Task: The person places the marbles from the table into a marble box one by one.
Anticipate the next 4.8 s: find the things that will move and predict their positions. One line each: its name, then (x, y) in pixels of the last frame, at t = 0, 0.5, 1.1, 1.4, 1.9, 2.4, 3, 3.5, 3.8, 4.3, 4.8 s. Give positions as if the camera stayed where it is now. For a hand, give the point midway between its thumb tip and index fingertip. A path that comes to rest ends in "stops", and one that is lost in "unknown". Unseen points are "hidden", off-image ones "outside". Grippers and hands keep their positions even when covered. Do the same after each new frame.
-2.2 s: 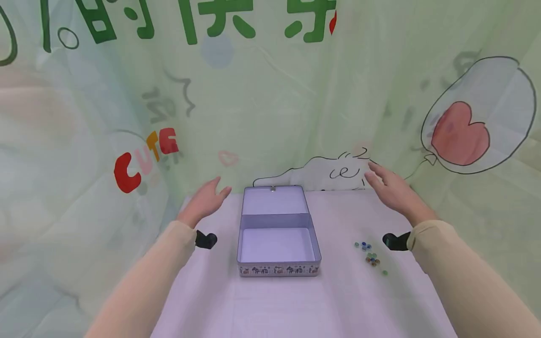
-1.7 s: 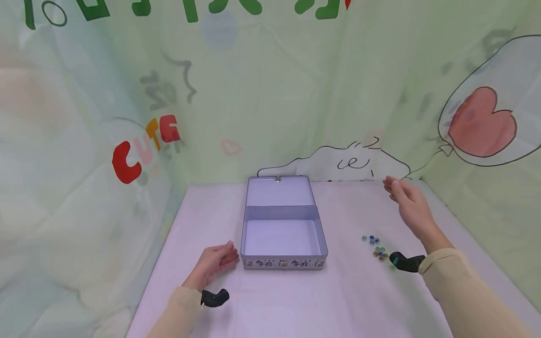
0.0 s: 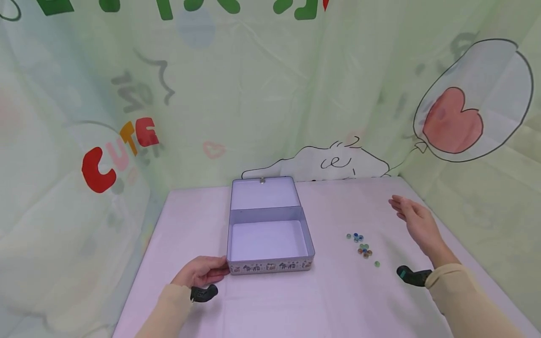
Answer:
green glass marble: (377, 264) (377, 264) (377, 264) (377, 264) (377, 263) (380, 255) (364, 232) (297, 218) (287, 215) (276, 244) (276, 244)
right hand: (407, 197) (408, 203) (412, 251) (407, 262) (388, 264) (393, 258) (375, 235) (307, 218) (294, 215) (295, 213) (335, 219)

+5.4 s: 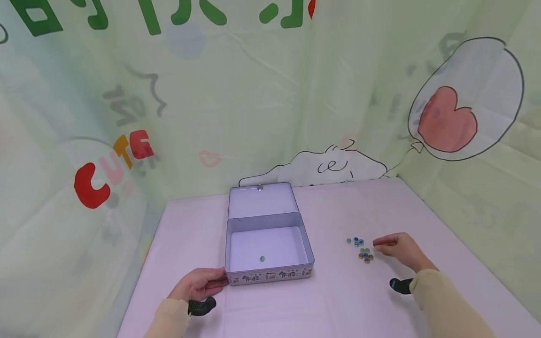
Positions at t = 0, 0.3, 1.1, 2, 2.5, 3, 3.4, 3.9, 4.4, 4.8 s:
teal glass marble: (367, 251) (367, 251) (367, 250) (364, 237) (294, 228) (281, 233) (292, 236) stops
right hand: (386, 246) (380, 246) (379, 249) (376, 236) (308, 225) (295, 231) (292, 228) (299, 224) (335, 221) (378, 232)

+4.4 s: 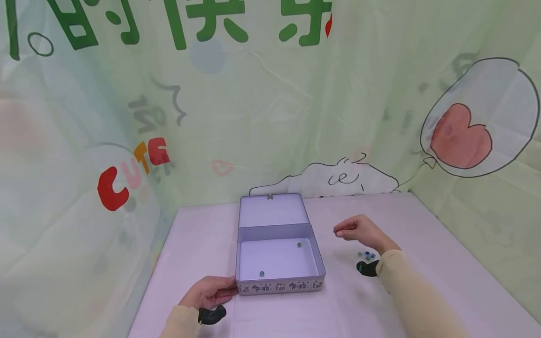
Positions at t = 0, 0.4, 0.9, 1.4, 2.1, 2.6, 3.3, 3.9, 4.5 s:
reddish brown glass marble: (383, 272) (383, 272) (383, 272) (384, 271) (385, 270) (387, 256) (305, 234) (280, 266) (280, 266)
right hand: (346, 232) (390, 246) (397, 265) (394, 269) (393, 269) (395, 254) (315, 230) (310, 231) (351, 241)

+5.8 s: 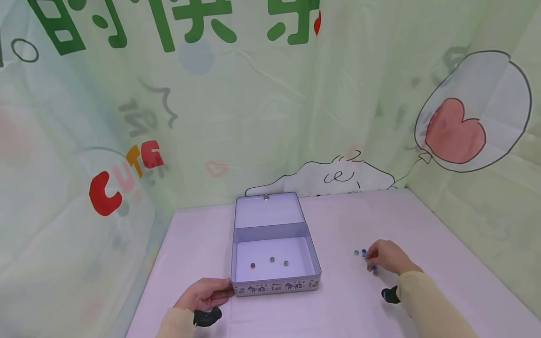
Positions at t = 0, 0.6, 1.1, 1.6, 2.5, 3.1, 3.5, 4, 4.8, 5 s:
green glass marble: (369, 262) (363, 250) (323, 239) (286, 242) (265, 268) stops
blue glass marble: (374, 269) (374, 269) (374, 269) (374, 269) (374, 269) (374, 269) (374, 269) (375, 268) (369, 253) (352, 247)
right hand: (381, 262) (374, 249) (337, 235) (307, 237) (343, 238) (386, 253) (387, 264) (386, 267) (381, 254) (365, 246)

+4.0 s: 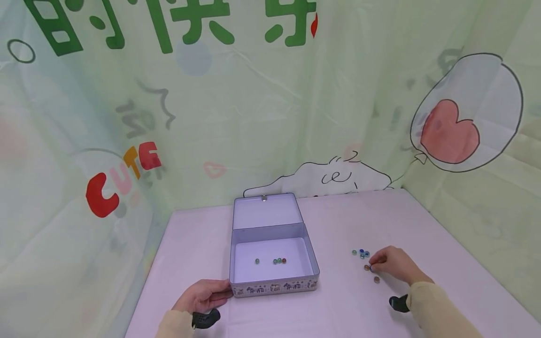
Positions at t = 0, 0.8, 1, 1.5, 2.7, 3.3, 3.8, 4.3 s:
blue glass marble: (372, 268) (366, 252) (349, 247) (298, 240) (270, 265) stops
right hand: (383, 266) (378, 254) (362, 246) (313, 237) (327, 239) (392, 254) (391, 279) (389, 282)

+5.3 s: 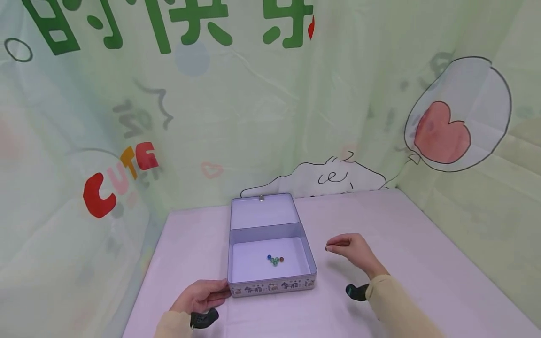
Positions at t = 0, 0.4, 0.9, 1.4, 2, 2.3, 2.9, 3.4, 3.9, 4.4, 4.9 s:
amber glass marble: (326, 249) (290, 242) (291, 249) stops
amber glass marble: (363, 265) (363, 265) (363, 265) (363, 265) (363, 265) (363, 265) (363, 265) (367, 253) (316, 237) (273, 244) (273, 244)
right hand: (339, 246) (305, 240) (300, 240) (314, 235) (376, 253) (375, 260) (373, 263) (376, 254) (326, 235) (298, 234) (301, 234)

